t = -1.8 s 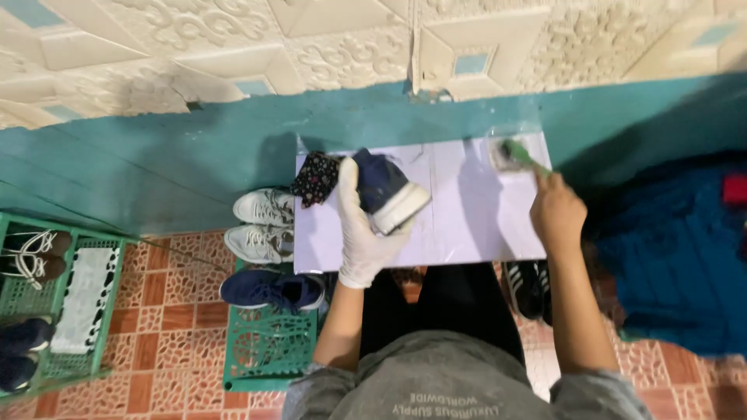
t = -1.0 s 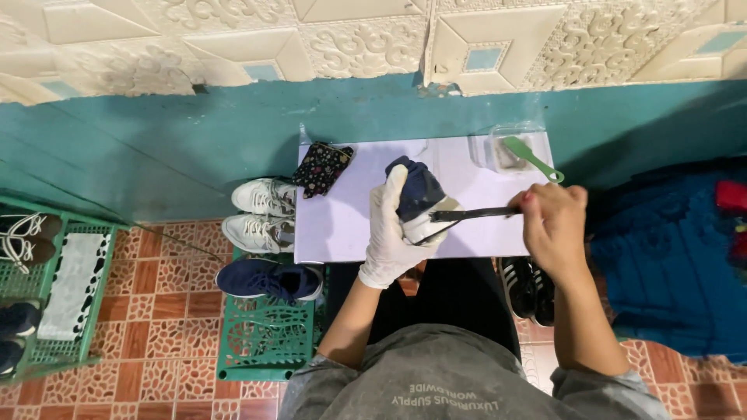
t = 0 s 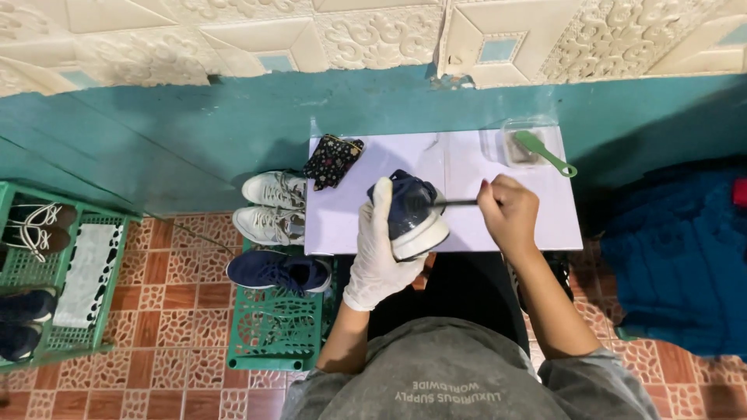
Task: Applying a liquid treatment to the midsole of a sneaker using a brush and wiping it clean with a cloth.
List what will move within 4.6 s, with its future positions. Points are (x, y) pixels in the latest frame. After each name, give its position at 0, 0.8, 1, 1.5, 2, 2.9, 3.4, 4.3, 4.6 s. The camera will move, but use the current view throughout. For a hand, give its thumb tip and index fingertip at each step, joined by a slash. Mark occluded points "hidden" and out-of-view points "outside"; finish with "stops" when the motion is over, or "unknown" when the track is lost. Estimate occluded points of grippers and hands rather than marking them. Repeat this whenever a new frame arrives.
navy sneaker with white midsole: (411, 215) (393, 222) (397, 223) (388, 217) (389, 221) (391, 223) (384, 218) (391, 220) (394, 222)
thin black brush: (451, 203) (436, 200) (436, 212) (428, 205) (436, 195) (437, 200) (435, 213) (434, 224) (437, 220)
left hand: (405, 248)/(365, 178) (420, 260)/(347, 188) (424, 267)/(355, 194) (405, 259)/(337, 192) (408, 273)/(347, 197) (409, 279)/(358, 201) (404, 264)/(342, 196) (417, 268)/(355, 198) (417, 272)/(358, 199)
right hand: (485, 183)/(489, 216) (462, 188)/(468, 218) (447, 199)/(452, 227) (442, 202)/(444, 221) (454, 193)/(456, 216) (459, 196)/(465, 219) (459, 207)/(461, 229) (448, 203)/(457, 230) (453, 201)/(461, 225)

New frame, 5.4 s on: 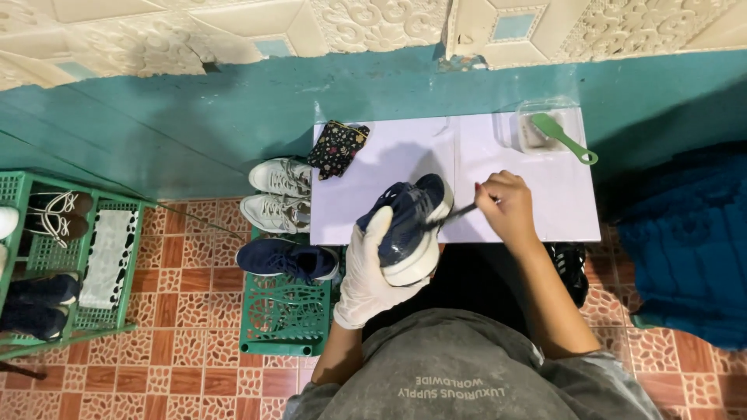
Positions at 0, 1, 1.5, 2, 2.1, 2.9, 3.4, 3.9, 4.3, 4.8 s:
navy sneaker with white midsole: (410, 228) (412, 228) (397, 223) (386, 209) (391, 208) (407, 177) (416, 160) (407, 161) stops
thin black brush: (458, 213) (471, 186) (467, 199) (462, 182) (446, 199) (459, 201) (453, 181) (441, 180) (436, 179) (421, 200)
left hand: (435, 268)/(384, 200) (428, 282)/(378, 205) (399, 277)/(346, 207) (389, 256)/(325, 196) (395, 253)/(330, 194) (410, 224)/(352, 175) (396, 219)/(364, 166) (388, 218)/(356, 168) stops
right hand: (476, 183)/(485, 209) (501, 178)/(503, 195) (480, 189)/(484, 211) (476, 186)/(474, 189) (457, 207)/(453, 206) (478, 217)/(470, 223) (474, 202)/(465, 184) (459, 200)/(450, 181) (452, 200)/(443, 181) (439, 216)/(426, 199)

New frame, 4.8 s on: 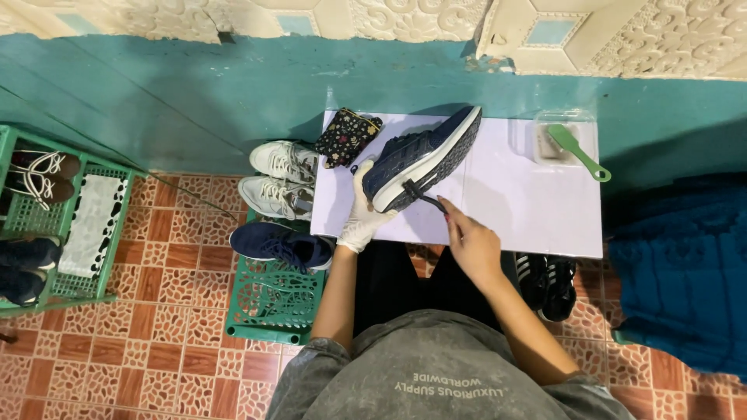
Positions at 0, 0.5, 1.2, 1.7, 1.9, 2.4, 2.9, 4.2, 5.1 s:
navy sneaker with white midsole: (421, 159) (420, 159) (420, 160) (416, 158) (416, 157) (419, 153) (420, 153) (308, 221) (306, 213)
thin black brush: (434, 202) (439, 190) (497, 139) (498, 127) (498, 130) (467, 158) (431, 181) (562, 160) (562, 160)
black floral cloth: (348, 136) (348, 136) (348, 136) (348, 136) (348, 136) (348, 136) (348, 136) (349, 136) (535, 205)
left hand: (403, 214)/(372, 163) (402, 216)/(371, 165) (399, 215)/(372, 165) (398, 212)/(366, 163) (396, 202)/(361, 158) (375, 162)/(365, 150) (372, 160)/(365, 147) (285, 274)/(236, 242) (301, 249)/(245, 236)
right hand: (451, 221)/(440, 202) (455, 213)/(446, 193) (507, 161)/(503, 144) (503, 144)/(499, 129) (501, 147)/(498, 133) (470, 175)/(467, 160) (447, 212)/(438, 183) (380, 162)/(368, 148) (530, 222)/(535, 202)

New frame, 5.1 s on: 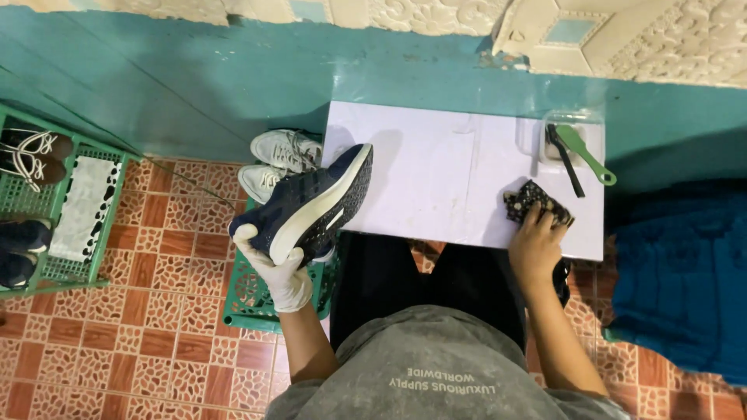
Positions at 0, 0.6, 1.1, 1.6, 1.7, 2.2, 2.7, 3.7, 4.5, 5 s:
navy sneaker with white midsole: (309, 208) (309, 211) (362, 192) (412, 199) (413, 202) (442, 224) (437, 233) (434, 233) (428, 220) (430, 225)
black floral cloth: (537, 207) (378, 209) (482, 253) (527, 209) (524, 209) (429, 243) (437, 223) (447, 209) (454, 231) (451, 237)
left hand: (303, 244)/(246, 229) (297, 257)/(239, 243) (352, 225)/(301, 205) (398, 238)/(360, 202) (395, 245)/(357, 206) (388, 231)/(418, 218) (406, 214)/(438, 213) (420, 301)/(399, 203) (413, 300)/(406, 204) (414, 297)/(403, 200)
right hand: (532, 223)/(538, 204) (363, 231)/(360, 215) (493, 264)/(480, 246) (499, 213)/(514, 187) (508, 213)/(511, 195) (409, 268)/(408, 241) (427, 236)/(418, 210) (440, 211)/(439, 202) (440, 237)/(438, 216) (436, 237)/(438, 217)

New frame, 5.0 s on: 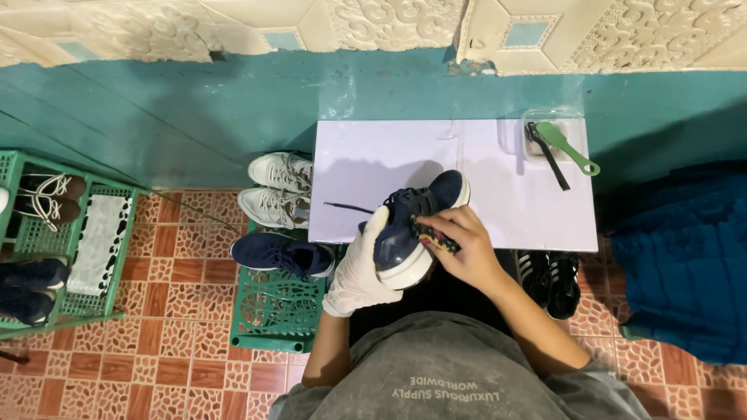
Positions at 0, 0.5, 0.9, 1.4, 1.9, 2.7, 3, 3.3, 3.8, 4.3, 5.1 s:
black floral cloth: (435, 237) (440, 238) (438, 192) (464, 229) (452, 216) (455, 196) (456, 209) (449, 211) (440, 201) (436, 237) (460, 249)
left hand: (406, 299)/(386, 205) (398, 297)/(386, 205) (399, 298)/(388, 205) (399, 297)/(388, 204) (405, 297)/(390, 203) (413, 297)/(397, 200) (415, 300)/(397, 203) (412, 295)/(394, 197) (414, 290)/(392, 193) (423, 288)/(398, 192) (437, 291)/(419, 201)
right hand: (423, 239)/(422, 219) (426, 238)/(427, 220) (431, 201)/(433, 184) (459, 213)/(457, 197) (442, 222)/(446, 205) (448, 208)/(454, 194) (446, 222)/(455, 208) (441, 222)/(450, 209) (429, 211)/(436, 198) (430, 240)/(424, 222) (441, 249)/(443, 237)

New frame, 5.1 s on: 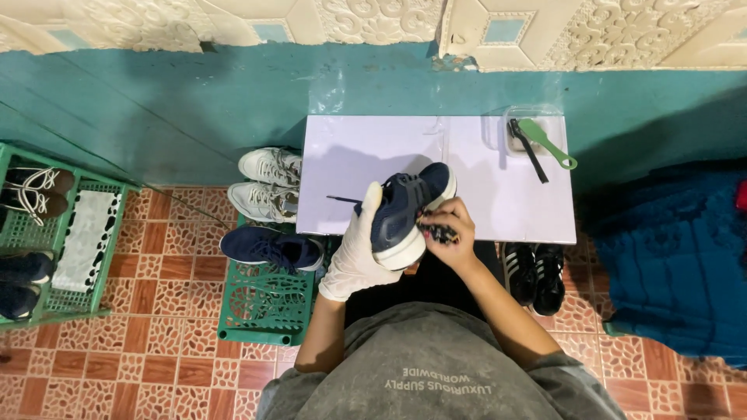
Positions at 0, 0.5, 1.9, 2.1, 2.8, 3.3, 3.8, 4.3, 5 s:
navy sneaker with white midsole: (405, 213) (401, 208) (386, 207) (389, 213) (419, 226) (417, 230) (392, 190) (398, 176) (404, 154)
black floral cloth: (439, 232) (405, 244) (441, 160) (435, 155) (427, 159) (417, 171) (459, 196) (453, 181) (443, 239)
left hand: (414, 270)/(397, 182) (407, 278)/(399, 194) (381, 280)/(385, 206) (381, 283)/(388, 210) (395, 291)/(428, 239) (400, 291)/(434, 246) (361, 201)/(334, 164) (338, 187)/(357, 160) (331, 195)/(353, 154)
right hand: (420, 233)/(422, 222) (415, 262)/(387, 240) (443, 137)/(439, 159) (439, 142)/(439, 159) (430, 143)/(433, 164) (417, 156)/(425, 178) (481, 166)/(445, 179) (376, 209)/(379, 187) (439, 215)/(415, 235)

